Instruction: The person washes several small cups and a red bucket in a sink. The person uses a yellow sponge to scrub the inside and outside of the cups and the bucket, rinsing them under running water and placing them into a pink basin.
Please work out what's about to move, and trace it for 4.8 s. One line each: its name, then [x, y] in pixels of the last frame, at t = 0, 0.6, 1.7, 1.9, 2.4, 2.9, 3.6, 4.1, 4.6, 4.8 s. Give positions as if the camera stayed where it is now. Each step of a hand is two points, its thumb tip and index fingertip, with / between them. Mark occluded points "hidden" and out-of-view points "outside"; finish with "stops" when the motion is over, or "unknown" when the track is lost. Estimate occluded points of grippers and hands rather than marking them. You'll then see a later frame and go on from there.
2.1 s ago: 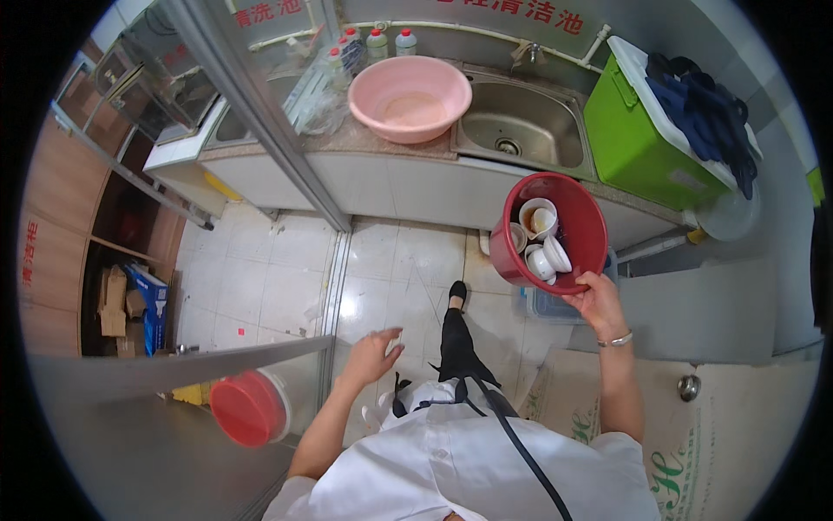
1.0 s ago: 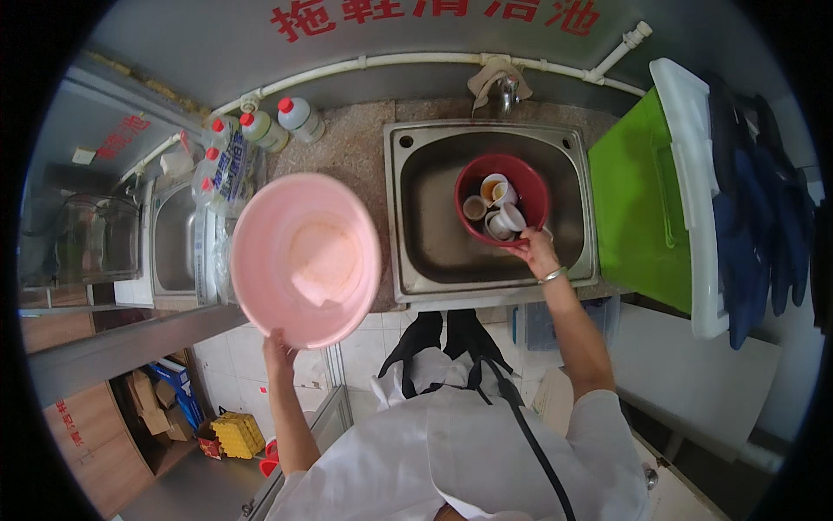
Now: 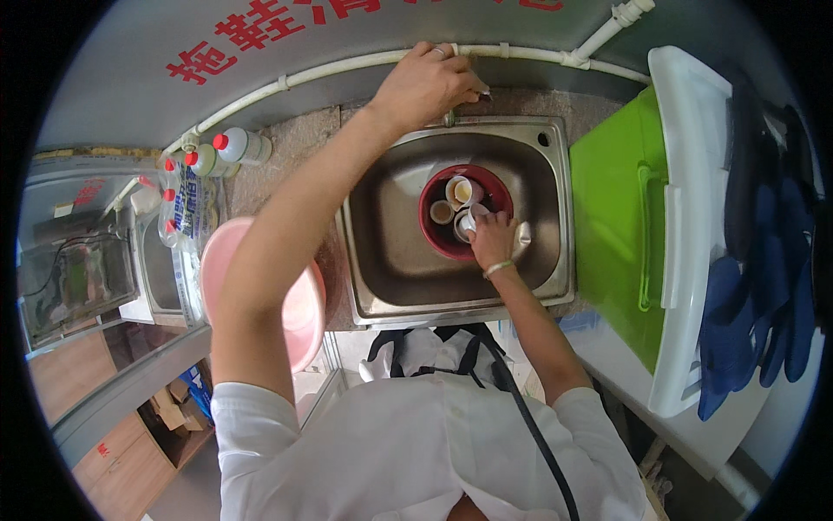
small white teacup: [463, 191] [463, 191] [470, 189] [458, 196] [478, 181] [494, 170] [451, 144] [456, 147] stops
tall white pitcher cup: [459, 191] [459, 191] [471, 186] [459, 195] [455, 212] [474, 217] [466, 192] [453, 195] stops
left hand: [474, 99]/[471, 84] [418, 230]/[420, 225] [447, 230]/[429, 196] [476, 222]/[456, 180] [441, 235]/[436, 198] [470, 235]/[465, 198] [479, 217]/[451, 190] [448, 127]/[464, 132] stops
right hand: [473, 230]/[481, 217] [480, 224]/[481, 218] [487, 207]/[478, 199] [480, 211]/[474, 203] [463, 193]/[447, 195] [499, 165]/[494, 158] [454, 143]/[454, 142] [463, 140]/[469, 133] [457, 143]/[453, 142] [464, 142]/[465, 139]

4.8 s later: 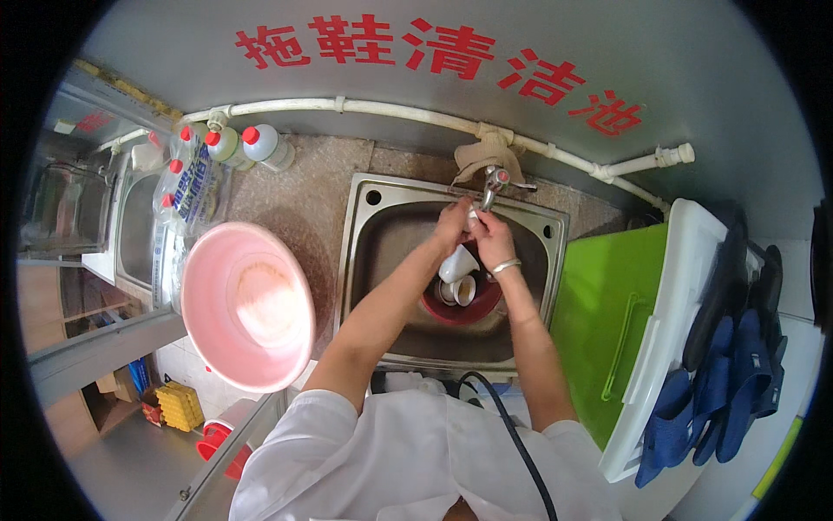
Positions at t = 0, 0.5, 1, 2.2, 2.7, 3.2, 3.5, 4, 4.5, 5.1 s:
beige dishcloth: [482, 156] [482, 156] [558, 196] [481, 227] [471, 232] [460, 260] [461, 262] [471, 260] [498, 234] [505, 254]
small white teacup: [472, 218] [459, 213] [463, 216] [476, 216] [465, 219] [453, 222] [451, 218] [455, 225] [464, 216] [344, 259]
left hand: [465, 198]/[476, 209] [455, 189]/[470, 205] [458, 188]/[470, 207] [477, 207]/[479, 216] [470, 205]/[464, 218] [459, 207]/[456, 230] [456, 202]/[457, 226] [460, 209]/[468, 226] [466, 222]/[477, 219] [463, 236]/[485, 217]
right hand: [479, 217]/[479, 213] [539, 167]/[536, 165] [561, 224]/[569, 226] [474, 222]/[478, 211] [470, 228]/[473, 215] [462, 231]/[464, 220] [460, 230]/[459, 218] [474, 232]/[470, 220] [476, 224]/[476, 210] [480, 249]/[484, 240]

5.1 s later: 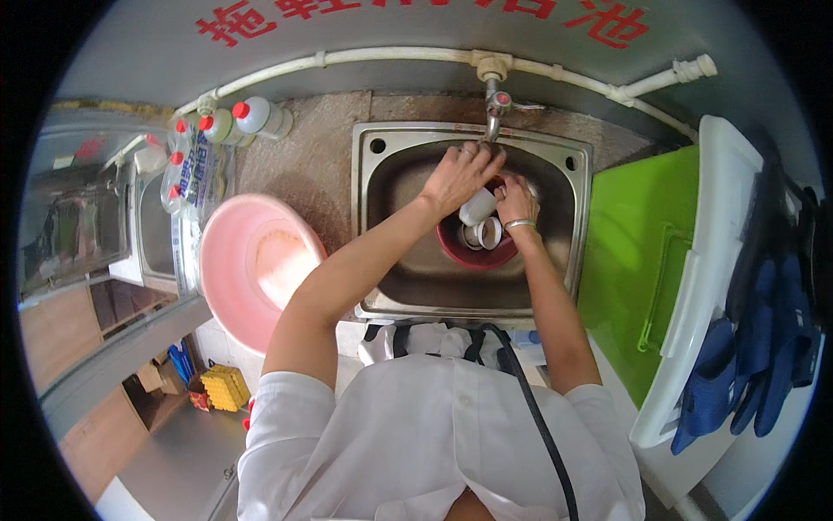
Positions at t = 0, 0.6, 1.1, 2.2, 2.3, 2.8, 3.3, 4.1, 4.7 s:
beige dishcloth: [528, 193] [511, 237] [526, 250] [488, 203] [480, 217] [483, 195] [486, 174] [492, 194] [489, 207]
small white teacup: [363, 209] [271, 264] [283, 272] [278, 278] stops
tall white pitcher cup: [478, 206] [473, 208] [474, 159] [492, 148] [480, 152] [488, 185] [480, 171] [481, 169] [490, 170]
left hand: [479, 175]/[501, 153] [266, 262]/[268, 253] [279, 269]/[274, 259] [490, 153]/[486, 152] [489, 160]/[487, 158] [496, 202]/[493, 178] [476, 194]/[473, 151] [477, 187]/[484, 185] [463, 156]/[482, 159]
right hand: [502, 189]/[505, 179] [490, 205]/[498, 198] [501, 173]/[501, 167] [502, 167]/[502, 168] [494, 178]/[493, 176] [487, 138]/[470, 136] [482, 153]/[489, 154] [488, 147]/[477, 145] [506, 151]/[489, 154]

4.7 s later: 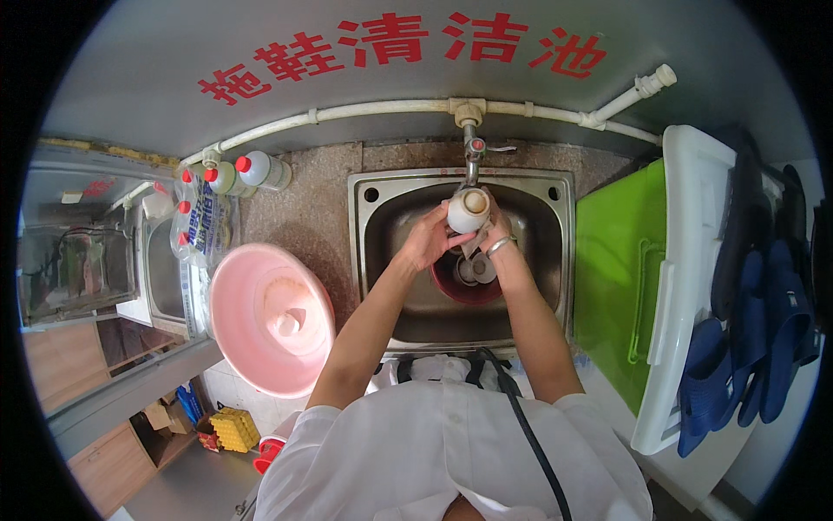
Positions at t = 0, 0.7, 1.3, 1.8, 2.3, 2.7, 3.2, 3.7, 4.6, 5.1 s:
beige dishcloth: [478, 244] [479, 256] [528, 230] [469, 210] hidden hidden hidden hidden hidden hidden
tall white pitcher cup: [469, 211] [469, 212] [469, 208] [463, 209] [464, 214] [457, 200] [468, 205] [457, 199] [473, 208] [460, 208]
left hand: [446, 200]/[464, 200] [455, 184]/[465, 202] [471, 235]/[466, 187] [464, 232]/[459, 184] [458, 228]/[472, 193] [454, 226]/[460, 180] [468, 227]/[458, 188] [459, 227]/[460, 212] [470, 231]/[459, 191] [471, 223]/[467, 212]
right hand: [488, 189]/[473, 194] [458, 229]/[457, 215] [541, 201]/[534, 195] [487, 211]/[499, 182] [451, 238]/[444, 212] [453, 220]/[445, 206] [462, 183]/[463, 190] [458, 199]/[465, 195] [470, 182]/[467, 192] [464, 203]/[461, 202]

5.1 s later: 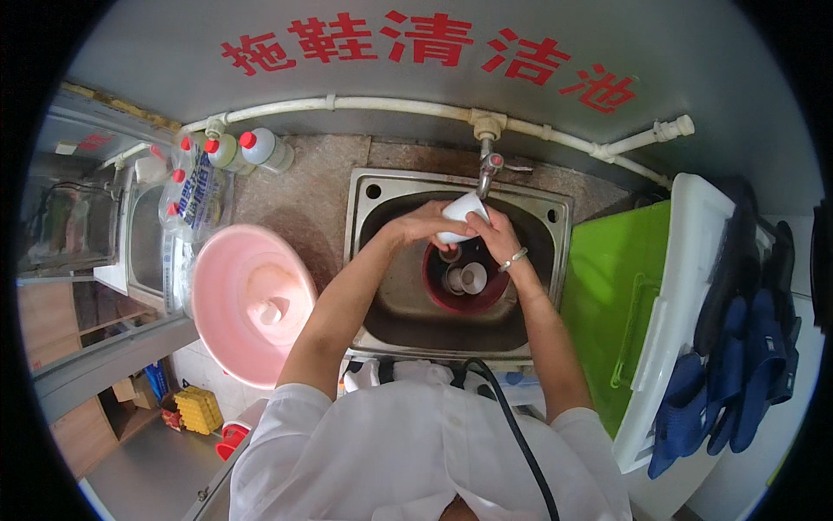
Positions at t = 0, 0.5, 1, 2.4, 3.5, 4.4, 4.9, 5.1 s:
beige dishcloth: hidden hidden [493, 190] [490, 252] hidden [459, 275] stops
tall white pitcher cup: [463, 218] [469, 215] [454, 198] [456, 208] [251, 263] [263, 270] stops
small yellow teacup: [449, 253] [449, 253] [449, 253] [449, 253] [460, 252] [447, 242] [462, 201] [469, 198]
left hand: [475, 235]/[468, 223] [478, 242]/[463, 211] [450, 220]/[448, 177] [462, 235]/[434, 190] [272, 269]/[237, 252] [449, 258]/[448, 225] [475, 216]/[461, 200] [471, 193]/[473, 194]
right hand: [469, 214]/[465, 212] [462, 205]/[459, 212] [491, 190]/[490, 182] [493, 233]/[496, 236] [457, 262]/[471, 248] [456, 245]/[453, 236] [453, 254]/[460, 253] [461, 259]/[466, 253]

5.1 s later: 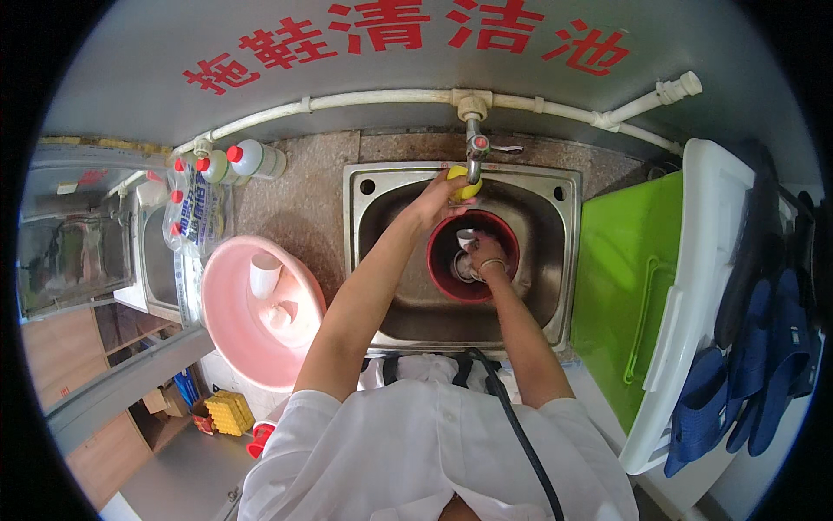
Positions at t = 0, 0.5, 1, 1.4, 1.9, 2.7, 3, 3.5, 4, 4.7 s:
beige dishcloth: [471, 258] [457, 208] [447, 216] [455, 220] [470, 210] [456, 208] [510, 212] [474, 211] [491, 206] [489, 190]
small yellow teacup: [463, 182] [460, 193] [451, 197] [450, 195] [460, 185] [453, 191] [456, 199] [462, 195] [450, 198] [458, 204]
left hand: [466, 177]/[470, 178] [460, 179]/[470, 188] [447, 183]/[460, 196] [458, 177]/[463, 198] [461, 178]/[460, 190] [461, 172]/[470, 172] [450, 181]/[466, 180] [470, 197]/[459, 178] [452, 203]/[452, 199] [441, 194]/[456, 192]
right hand: [469, 244]/[474, 237] [469, 193]/[474, 184] [452, 221]/[459, 208] [456, 220]/[462, 204] [467, 210]/[463, 192] [475, 206]/[463, 196] [516, 207]/[515, 186] [477, 194]/[477, 191] [489, 183]/[488, 188] [485, 198]/[484, 189]

